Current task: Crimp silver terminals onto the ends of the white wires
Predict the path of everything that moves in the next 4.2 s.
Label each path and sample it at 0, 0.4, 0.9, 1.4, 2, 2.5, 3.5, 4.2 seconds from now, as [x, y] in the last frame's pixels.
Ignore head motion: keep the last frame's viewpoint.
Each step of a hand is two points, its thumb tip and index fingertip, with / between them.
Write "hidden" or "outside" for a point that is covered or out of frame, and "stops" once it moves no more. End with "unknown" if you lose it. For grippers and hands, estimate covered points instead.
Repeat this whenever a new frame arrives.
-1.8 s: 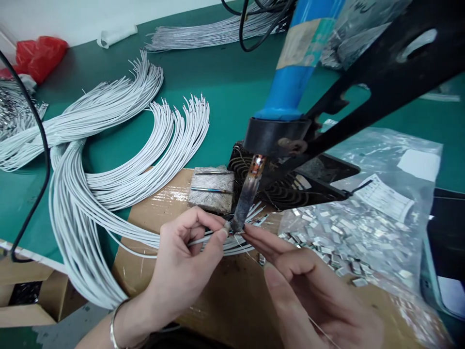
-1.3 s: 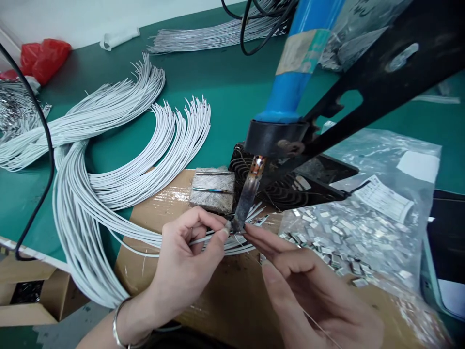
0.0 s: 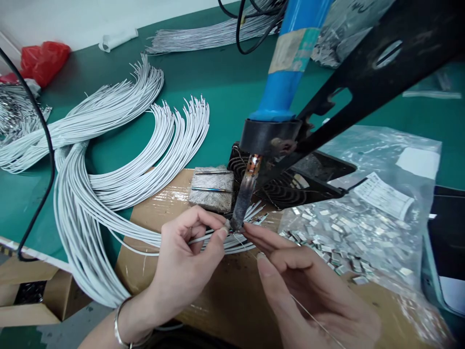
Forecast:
right hand: [257, 250]/[261, 277] [259, 251]/[261, 279] [256, 250]/[260, 275] [256, 251]/[260, 276] [255, 250]/[260, 272] [255, 254]/[258, 273] [251, 248]/[255, 268] [251, 249]/[254, 270]

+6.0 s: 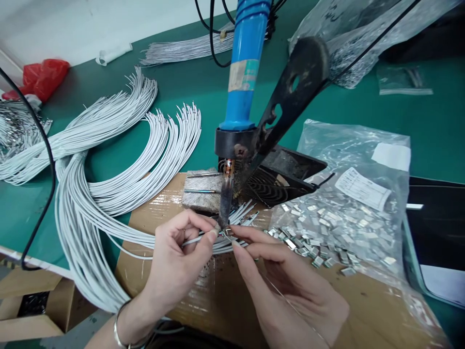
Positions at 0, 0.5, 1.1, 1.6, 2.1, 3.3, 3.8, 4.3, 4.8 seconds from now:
white wire: [191, 241] [190, 242] [191, 241] [194, 255] [183, 313] outside [163, 347] [130, 283] [130, 283]
thin solder wire: [281, 294] [280, 296] [280, 297] hidden hidden outside outside outside outside
small silver terminal: [227, 233] [227, 233] [227, 233] [230, 245] [231, 291] [216, 321] [215, 318] outside outside
left hand: [219, 231]/[214, 238] [216, 232]/[214, 239] [217, 231]/[214, 240] [220, 244]/[214, 253] [212, 307]/[206, 318] outside outside [192, 326]/[196, 326] [157, 245]/[161, 247]

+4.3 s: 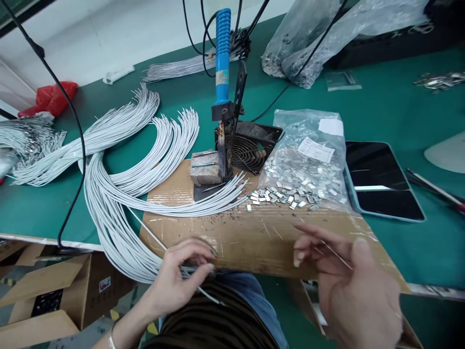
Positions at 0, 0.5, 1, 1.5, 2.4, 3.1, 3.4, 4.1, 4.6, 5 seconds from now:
white wire: hidden [181, 214] [201, 265] [206, 240] [203, 243] [206, 257] [209, 247] [206, 233] [207, 229] [205, 223]
thin solder wire: [334, 252] [321, 244] [296, 243] [296, 242] [266, 252] [272, 253] [259, 260] [261, 232] [264, 228] [269, 218]
small silver terminal: [249, 207] [249, 207] [249, 208] [260, 229] [227, 240] [233, 244] [230, 235] [228, 221] [229, 217] [236, 210]
left hand: [208, 256]/[211, 257] [174, 210]/[177, 212] [193, 285]/[195, 264] [232, 231]/[229, 240] [231, 235]/[216, 244] [229, 244]/[226, 256] [230, 228]/[225, 240] [226, 216]/[220, 227] [224, 217]/[223, 225] [225, 211]/[220, 219]
right hand: [350, 233]/[294, 228] [288, 218]/[276, 223] [252, 212]/[251, 212] [259, 227]/[260, 228] [227, 239]/[221, 239] [233, 243]/[232, 255] [231, 243]/[226, 239] [233, 224]/[227, 221] [232, 216]/[226, 218] [237, 206]/[235, 207]

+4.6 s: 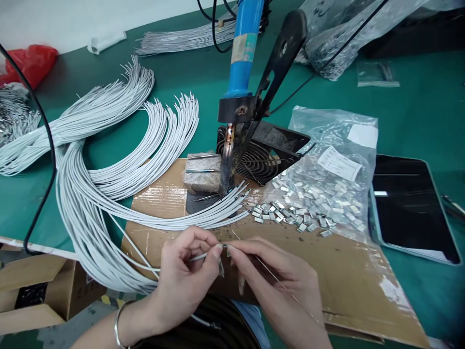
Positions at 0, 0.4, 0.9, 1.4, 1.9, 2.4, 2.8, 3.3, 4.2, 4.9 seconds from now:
white wire: [198, 257] [195, 251] [198, 248] [200, 243] [195, 228] [195, 219] [195, 216] [196, 216] [195, 210] [195, 211]
thin solder wire: [270, 272] [278, 258] [275, 256] [293, 280] [277, 264] [275, 252] [280, 247] [283, 245] [281, 237] [280, 237]
small silver terminal: [225, 247] [235, 239] [228, 238] [230, 236] [223, 219] [224, 207] [225, 204] [226, 203] [225, 200] [224, 200]
left hand: [219, 243]/[217, 253] [221, 238]/[214, 247] [224, 239]/[219, 245] [227, 238]/[219, 244] [219, 219]/[212, 227] [218, 209]/[214, 215] [218, 208]/[214, 213] [217, 207]/[214, 212] [215, 203]/[214, 208] [214, 203]/[213, 207]
right hand: [229, 246]/[222, 249] [237, 232]/[235, 234] [229, 235]/[225, 234] [261, 226]/[238, 217] [251, 229]/[251, 245] [242, 219]/[246, 237] [243, 216]/[248, 233] [242, 212]/[247, 230] [242, 207]/[247, 224] [243, 205]/[248, 223]

